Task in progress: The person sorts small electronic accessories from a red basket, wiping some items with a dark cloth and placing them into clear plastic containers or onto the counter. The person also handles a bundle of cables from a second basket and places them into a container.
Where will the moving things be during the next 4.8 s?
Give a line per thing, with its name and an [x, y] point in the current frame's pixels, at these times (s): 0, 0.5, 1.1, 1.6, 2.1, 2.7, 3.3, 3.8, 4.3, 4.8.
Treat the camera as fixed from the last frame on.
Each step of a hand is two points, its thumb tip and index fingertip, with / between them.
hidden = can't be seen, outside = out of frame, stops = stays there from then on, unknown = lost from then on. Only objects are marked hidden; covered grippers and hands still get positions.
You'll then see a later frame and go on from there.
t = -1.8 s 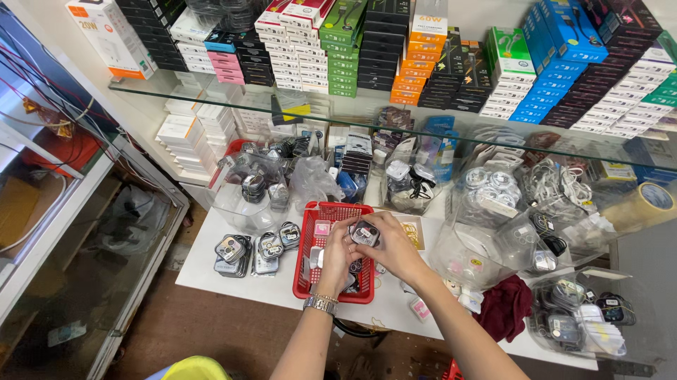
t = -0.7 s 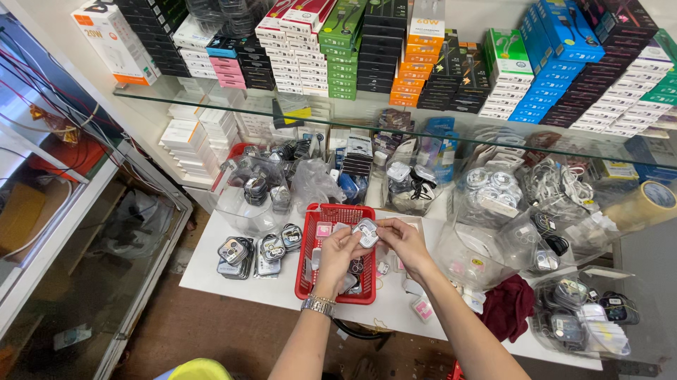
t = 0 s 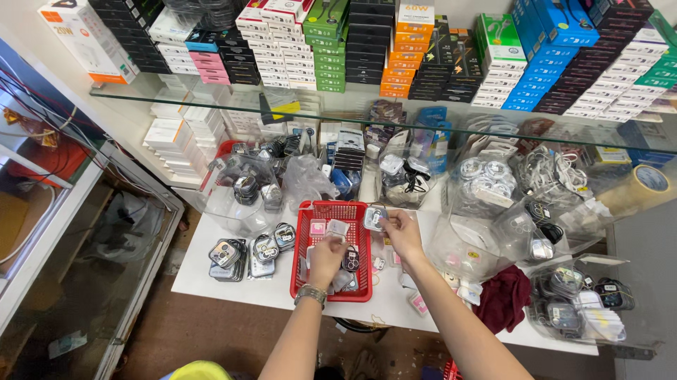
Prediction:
stack of small lens protector cases: [374, 218] [364, 241] [355, 223] [352, 226] [352, 226] [355, 232] [314, 218] [317, 212] [326, 208] [320, 207]
left hand: [350, 244]/[342, 236] [348, 239]/[345, 237] [335, 261]/[323, 248] [335, 235]/[336, 233] [327, 261]/[321, 249] [332, 245]/[325, 238] [317, 210]/[317, 209] [318, 208]/[319, 203] [316, 211]/[315, 192] [315, 210]/[309, 191]
right hand: [380, 220]/[380, 217] [372, 240]/[373, 229] [359, 226]/[358, 224] [358, 228]/[357, 225] [361, 230]/[359, 223] [361, 232]/[359, 229] [311, 242]/[314, 190] [309, 232]/[310, 192] [353, 188]/[337, 191] [343, 188]/[330, 192]

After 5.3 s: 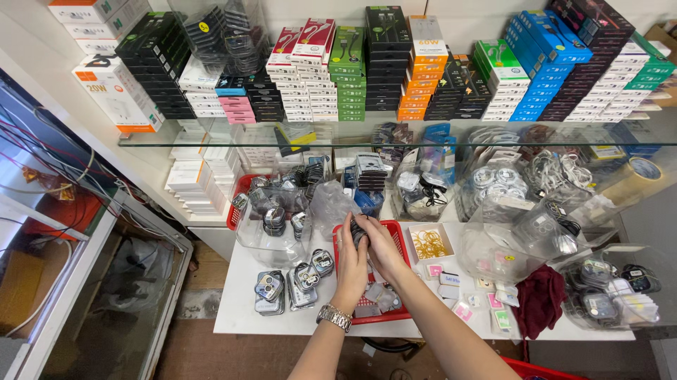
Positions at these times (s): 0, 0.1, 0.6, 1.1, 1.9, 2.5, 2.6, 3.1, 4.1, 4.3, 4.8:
stack of small lens protector cases: [358, 229] [358, 228] [356, 233] [353, 230] [354, 254] [343, 252] [334, 245] [323, 239] [273, 272] [264, 278] [264, 278]
left hand: [365, 237]/[348, 212] [365, 237]/[348, 212] [355, 237]/[343, 216] [356, 234]/[343, 213] [346, 252]/[355, 244] [343, 249]/[338, 242] [333, 245]/[334, 242] [304, 246]/[302, 233] [269, 255]/[268, 250] [303, 237]/[307, 247] [415, 229]/[413, 230]
right hand: [362, 220]/[355, 219] [362, 220]/[356, 218] [376, 208]/[359, 209] [355, 226]/[350, 211] [370, 223]/[354, 246] [358, 251]/[350, 251] [364, 250]/[360, 254] [332, 230]/[329, 221] [291, 260]/[300, 256] [323, 238]/[322, 252] [458, 222]/[435, 228]

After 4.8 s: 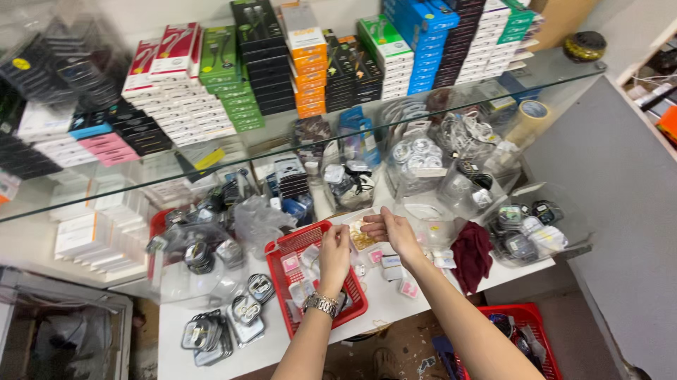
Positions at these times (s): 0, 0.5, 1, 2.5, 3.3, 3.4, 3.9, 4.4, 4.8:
empty clear plastic container: [425, 223] [421, 217] [427, 182] [414, 187] [413, 207] stops
left hand: [345, 228]/[345, 228] [401, 215]/[388, 204] [410, 212]/[399, 180] [386, 202]/[375, 198] [386, 200]/[385, 208] [389, 201]/[391, 215] [422, 246]/[429, 257] [446, 281]/[454, 289] [435, 296]/[443, 300]
right hand: [383, 208]/[365, 219] [452, 211]/[472, 202] [461, 212]/[457, 191] [452, 184]/[449, 181] [440, 188]/[440, 189] [434, 190]/[427, 203] [445, 247]/[439, 250] [473, 287]/[467, 287] [460, 297]/[455, 295]

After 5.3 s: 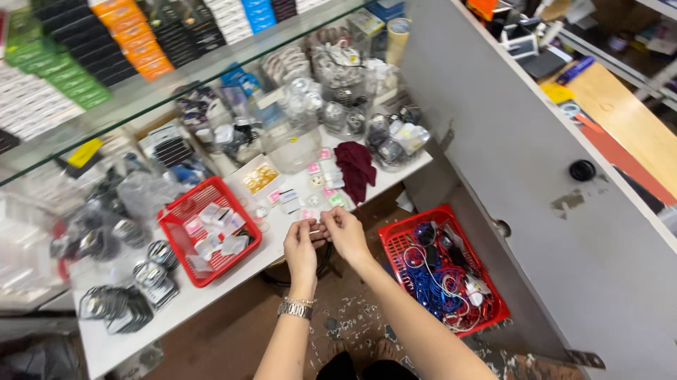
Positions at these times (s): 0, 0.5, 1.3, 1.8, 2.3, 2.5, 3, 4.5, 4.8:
dark lens protector case with three rings: hidden hidden hidden hidden [421, 251] [426, 253] [423, 236] [209, 223] [204, 209]
small bunch of dark lens protector cases: hidden hidden hidden hidden hidden hidden hidden [232, 204] [227, 185]
left hand: [305, 222]/[315, 223] [392, 235]/[397, 234] [435, 244]/[431, 237] [425, 238]/[426, 239] [418, 248]/[417, 245] [424, 249]/[424, 245] [418, 233]/[418, 230] [208, 228]/[199, 209] [198, 217]/[193, 199]
right hand: [323, 215]/[324, 223] [415, 241]/[415, 241] [440, 246]/[442, 237] [433, 237]/[434, 231] [457, 258]/[459, 252] [459, 263]/[460, 254] [427, 244]/[428, 228] [235, 209]/[236, 199] [228, 188]/[229, 178]

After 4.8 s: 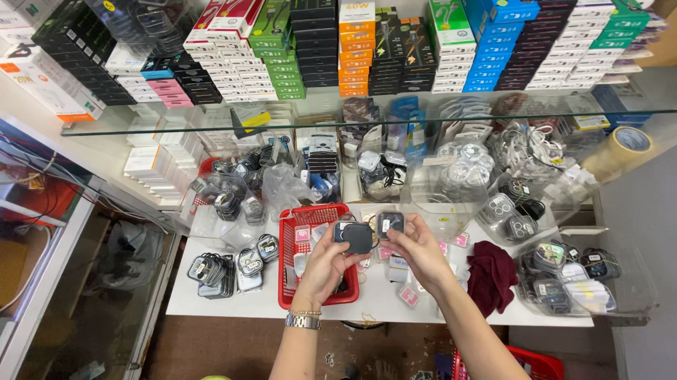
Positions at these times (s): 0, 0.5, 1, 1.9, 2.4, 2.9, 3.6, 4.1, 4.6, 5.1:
dark lens protector case with three rings: [354, 236] [334, 224] [313, 208] [321, 208] [342, 213] [331, 225] [321, 244] [292, 251] [302, 241] [376, 231]
small bunch of dark lens protector cases: [390, 225] [364, 231] [332, 211] [350, 208] [388, 200] [393, 208] [348, 223] [302, 229] [320, 230] [394, 231]
left hand: [345, 242]/[350, 217] [343, 231]/[344, 214] [319, 214]/[328, 208] [321, 205]/[332, 202] [325, 206]/[345, 205] [329, 213]/[344, 218] [315, 241]/[315, 233] [283, 247]/[283, 241] [296, 237]/[296, 235] [372, 226]/[370, 222]
right hand: [391, 230]/[396, 217] [365, 207]/[360, 232] [344, 210]/[347, 216] [354, 212]/[351, 205] [396, 204]/[390, 200] [402, 209]/[397, 206] [355, 219]/[350, 215] [311, 223]/[304, 224] [329, 228]/[324, 224] [402, 229]/[395, 224]

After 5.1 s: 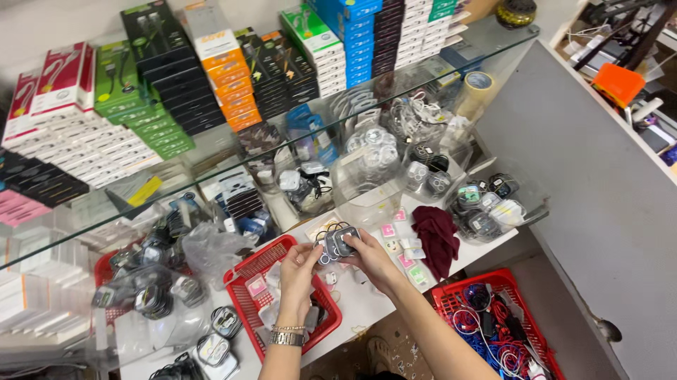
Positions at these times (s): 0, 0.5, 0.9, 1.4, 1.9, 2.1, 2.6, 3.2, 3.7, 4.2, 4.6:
dark lens protector case with three rings: [326, 249] [406, 208] [431, 196] [429, 193] [440, 195] [453, 204] [430, 185] [427, 197] [438, 166] hidden hidden
small bunch of dark lens protector cases: [343, 242] [432, 204] [453, 196] [460, 193] [483, 186] [492, 186] [494, 181] stops
left hand: [320, 247]/[316, 244] [403, 210]/[399, 201] [431, 195]/[433, 191] [431, 192]/[430, 187] [436, 191]/[438, 187] [449, 201]/[449, 195] [419, 189]/[416, 182] [414, 195]/[414, 193] [413, 188]/[407, 183] [414, 192]/[409, 178] [418, 187]/[426, 186]
right hand: [348, 236]/[340, 234] [434, 201]/[428, 200] [455, 193]/[446, 193] [468, 191]/[465, 192] [485, 184]/[490, 175] [487, 191]/[495, 185] [448, 187]/[441, 176] [439, 196]/[433, 187] [451, 170]/[449, 155] [421, 158]/[414, 152] [443, 170]/[439, 164]

